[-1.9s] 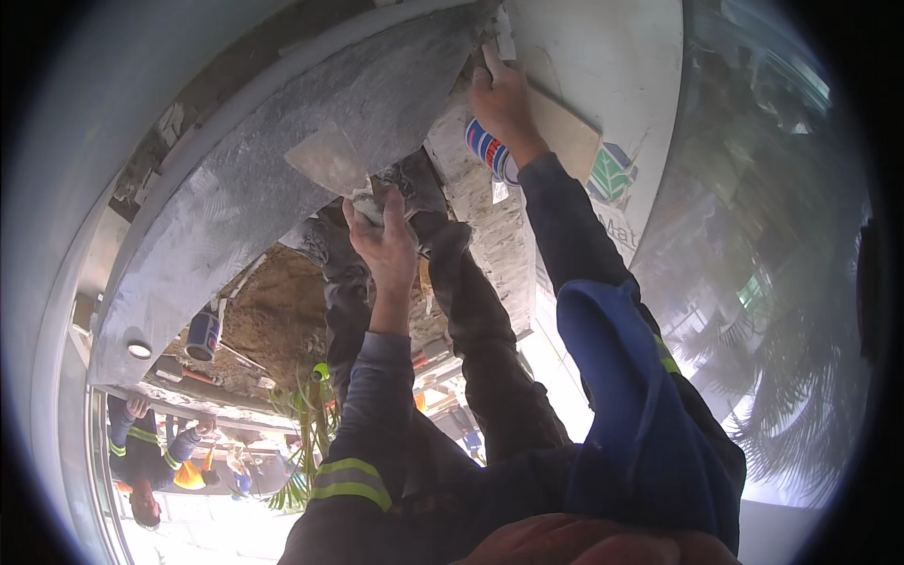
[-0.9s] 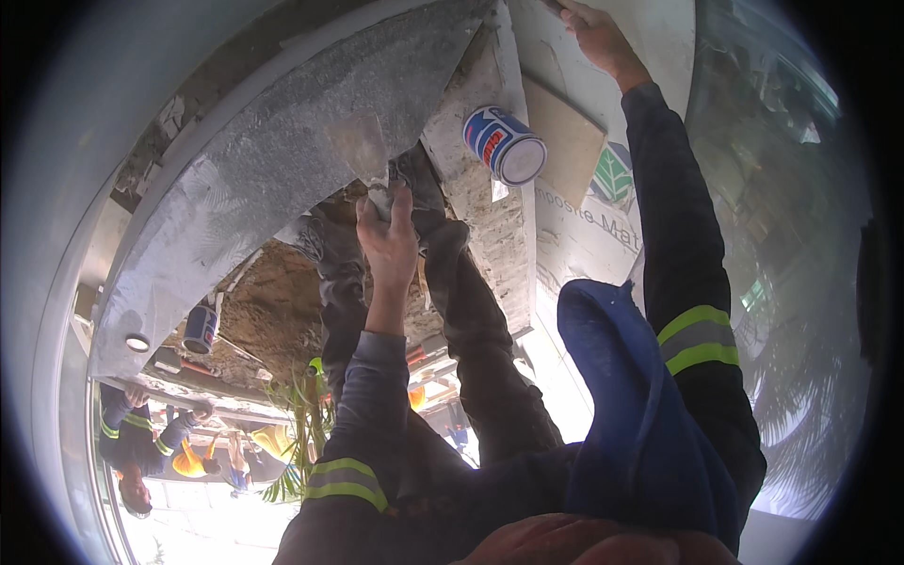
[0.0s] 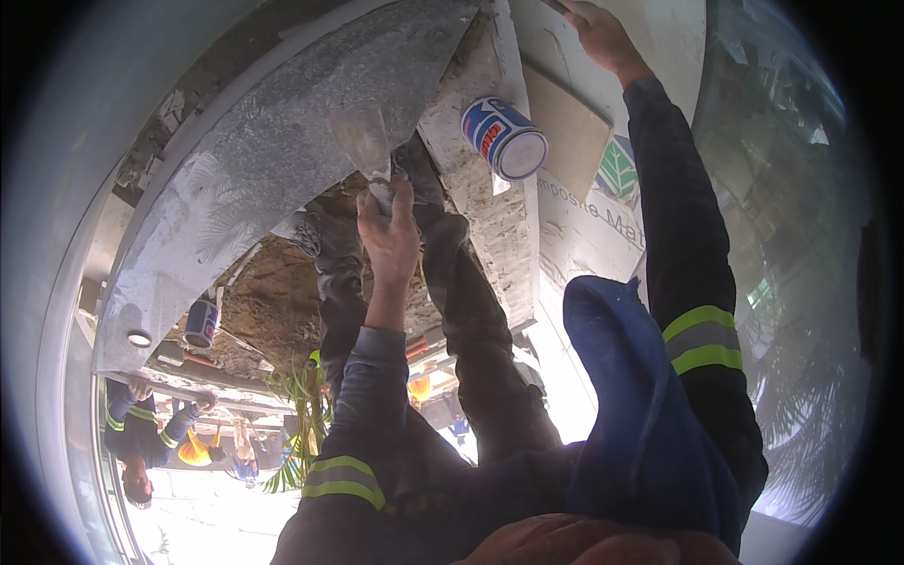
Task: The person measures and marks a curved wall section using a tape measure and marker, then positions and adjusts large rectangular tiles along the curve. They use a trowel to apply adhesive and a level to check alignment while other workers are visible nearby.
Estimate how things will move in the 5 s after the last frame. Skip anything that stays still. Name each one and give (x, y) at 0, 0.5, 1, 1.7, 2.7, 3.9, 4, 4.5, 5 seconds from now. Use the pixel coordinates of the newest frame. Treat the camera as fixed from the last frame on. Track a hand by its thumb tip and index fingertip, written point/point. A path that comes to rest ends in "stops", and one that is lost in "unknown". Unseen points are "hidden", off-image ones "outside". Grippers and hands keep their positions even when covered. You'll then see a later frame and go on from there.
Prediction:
narrow putty knife: (557, 7) hidden hidden outside outside hidden hidden hidden hidden
left hand: (405, 189)/(401, 183) (410, 188)/(406, 183) (396, 191)/(394, 186) (391, 190)/(393, 186) (388, 196)/(388, 199) unknown
right hand: (571, 12)/outside outside outside outside outside unknown

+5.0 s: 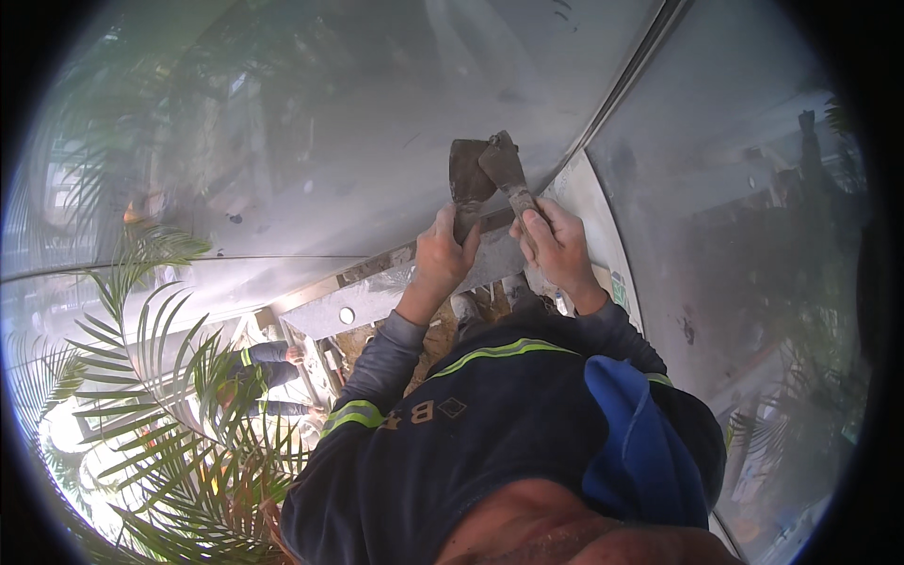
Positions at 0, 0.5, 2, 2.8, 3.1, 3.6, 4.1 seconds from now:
wide putty knife: (468, 184) (425, 231) (429, 229) (420, 238) (439, 224) (434, 214) (441, 209)
narrow putty knife: (510, 177) (672, 66) (693, 38) (462, 191) (461, 212) (462, 205) (460, 204)
left hand: (477, 229)/(454, 205) (429, 262)/(412, 244) (434, 261)/(415, 240) (409, 266)/(426, 247) (416, 265)/(420, 244) (427, 254)/(419, 239) (446, 246)/(435, 227)
right hand: (528, 213)/(516, 219) (668, 90)/(665, 72) (693, 62)/(693, 45) (472, 188)/(455, 220) (461, 199)/(447, 228) (466, 231)/(461, 234) (472, 231)/(465, 212)

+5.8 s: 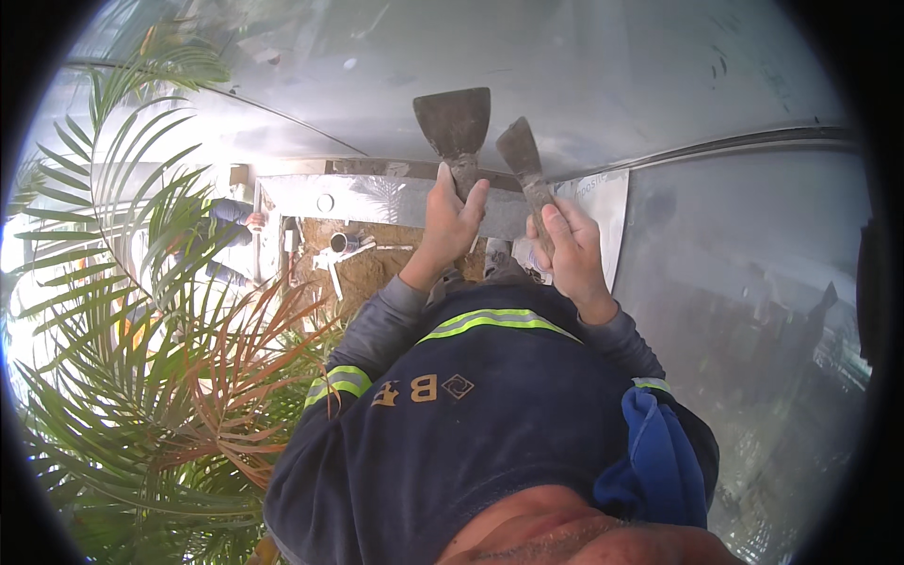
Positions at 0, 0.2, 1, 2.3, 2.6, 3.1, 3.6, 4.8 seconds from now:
wide putty knife: (458, 138) (465, 125) (493, 123) (502, 137) (500, 132) (494, 123) (523, 151) (521, 133)
narrow putty knife: (528, 169) (512, 189) (520, 192) (530, 171) (522, 183) (528, 165) (574, 118) (518, 151)
left hand: (484, 184)/(471, 177) (496, 176)/(480, 163) (517, 186)/(502, 165) (512, 185)/(500, 164) (509, 185)/(499, 163) (504, 176)/(492, 157) (515, 194)/(504, 173) (503, 189)/(494, 180)
right hand: (546, 207)/(524, 210) (538, 216)/(513, 225) (547, 216)/(523, 235) (548, 174)/(528, 188) (540, 197)/(523, 210) (544, 184)/(521, 191) (592, 143)/(569, 150) (543, 187)/(530, 201)

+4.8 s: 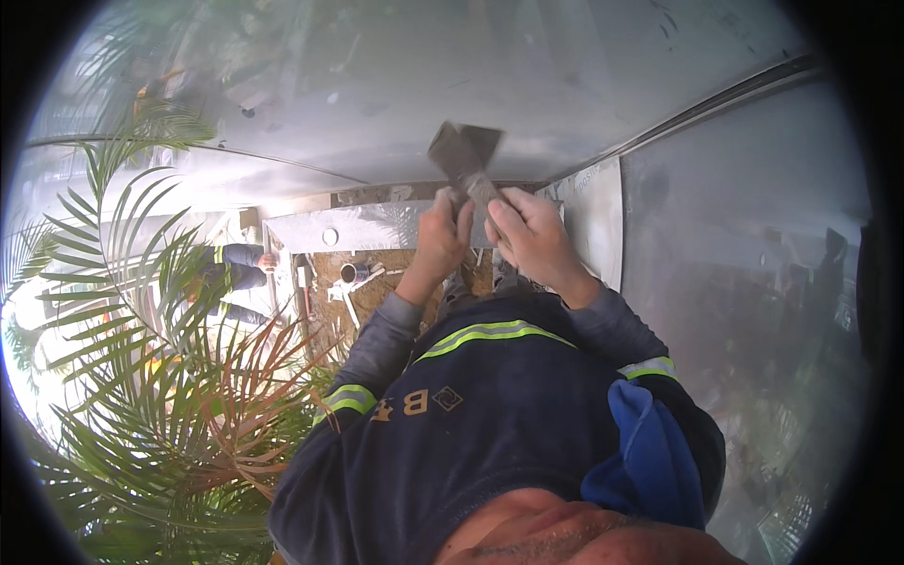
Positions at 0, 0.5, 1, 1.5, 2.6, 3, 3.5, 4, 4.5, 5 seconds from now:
wide putty knife: (480, 148) (522, 191) (438, 165) (452, 187) (457, 169) (445, 158) (486, 183) (443, 174) (433, 160) (495, 194)
narrow putty knife: (468, 169) (435, 206) (544, 144) (517, 164) (488, 203) (497, 185) (505, 189) (472, 209) (477, 184) (502, 140)
left hand: (471, 208)/(462, 200) (489, 227)/(484, 213) (432, 194)/(423, 197) (438, 229)/(417, 202) (450, 193)/(465, 201) (439, 182)/(449, 196) (478, 211)/(476, 221) (441, 184)/(447, 207) (431, 182)/(443, 191) (484, 223)/(477, 235)
right hand: (498, 201)/(490, 217) (479, 226)/(474, 235) (569, 167)/(560, 132) (547, 190)/(531, 161) (519, 199)/(492, 229) (505, 222)/(502, 230) (501, 214)/(508, 178) (478, 228)/(481, 195) (484, 228)/(494, 190) (500, 200)/(508, 173)

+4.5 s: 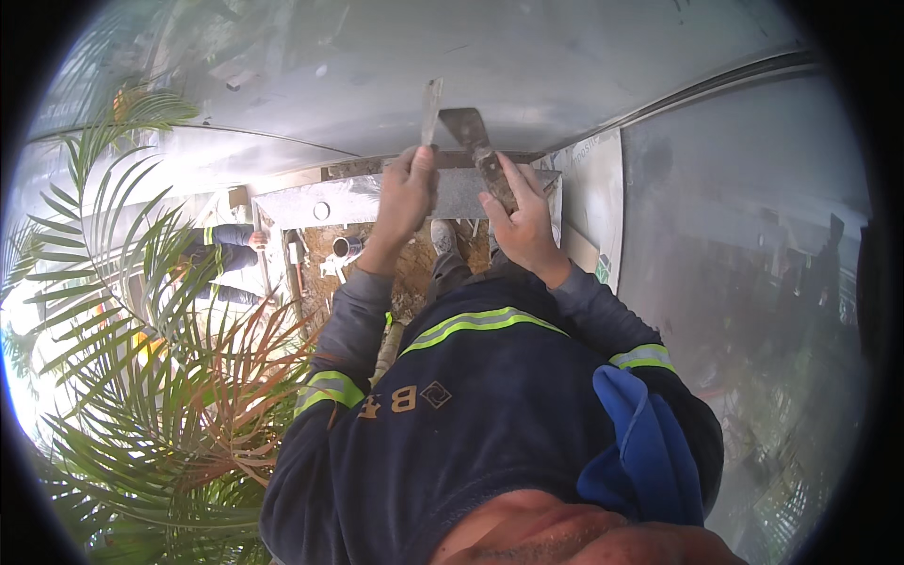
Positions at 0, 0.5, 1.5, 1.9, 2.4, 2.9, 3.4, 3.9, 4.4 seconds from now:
wide putty knife: (429, 124) (497, 158) (440, 136) (449, 144) (424, 175) (384, 206) (389, 219) (409, 195) (489, 202)
narrow putty knife: (479, 148) (504, 103) (518, 141) (503, 139) (661, 99) (782, 74) (761, 54) (720, 92) (499, 210)
left hand: (429, 147)/(440, 158) (487, 190)/(478, 203) (452, 172)/(439, 166) (466, 183)/(449, 170) (437, 200)/(430, 181) (404, 230)/(392, 224) (405, 243)/(392, 232) (428, 222)/(409, 213) (468, 226)/(491, 229)
right hand: (487, 195)/(497, 154) (502, 165)/(511, 138) (536, 183)/(533, 166) (519, 185)/(516, 166) (647, 142)/(649, 123) (772, 76)/(774, 69) (752, 54)/(761, 55) (713, 127)/(709, 111) (512, 210)/(502, 229)

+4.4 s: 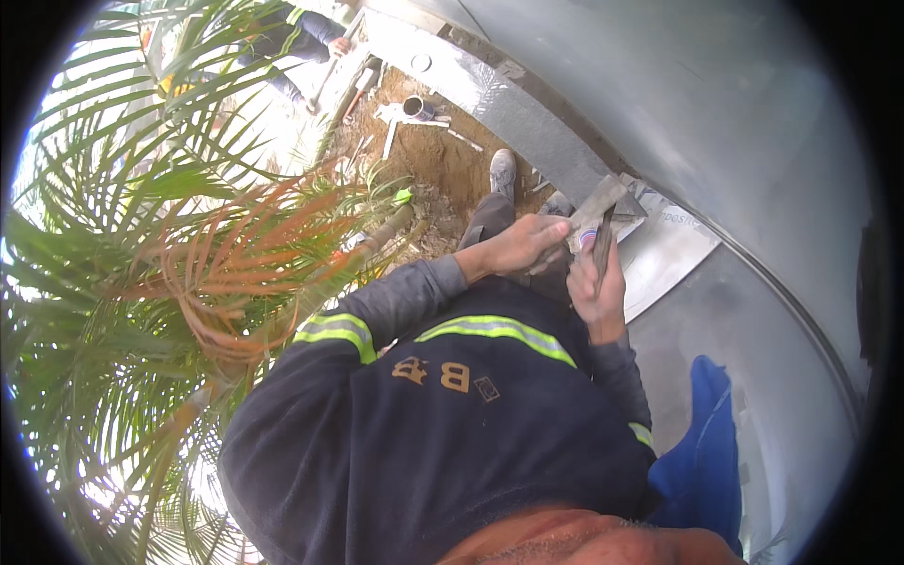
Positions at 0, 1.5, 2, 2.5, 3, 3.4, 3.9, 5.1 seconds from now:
wide putty knife: (592, 209) (406, 38) stops
narrow putty knife: (603, 240) (414, 33) stops
left hand: (566, 225)/(578, 240) (391, 129)/(391, 132) (340, 120)/(336, 126) (323, 189)/(321, 198) (335, 194)/(340, 204) (334, 186)/(344, 190) (273, 253)/(280, 254) (294, 158)/(294, 154)
right hand: (607, 241)/(585, 249) (437, 45)/(443, 41) (462, 37)/(468, 31) (414, 54)/(418, 54) (359, 42)/(367, 38) (315, 61)/(324, 55) (285, 109)/(291, 102) (336, 88)/(346, 79)

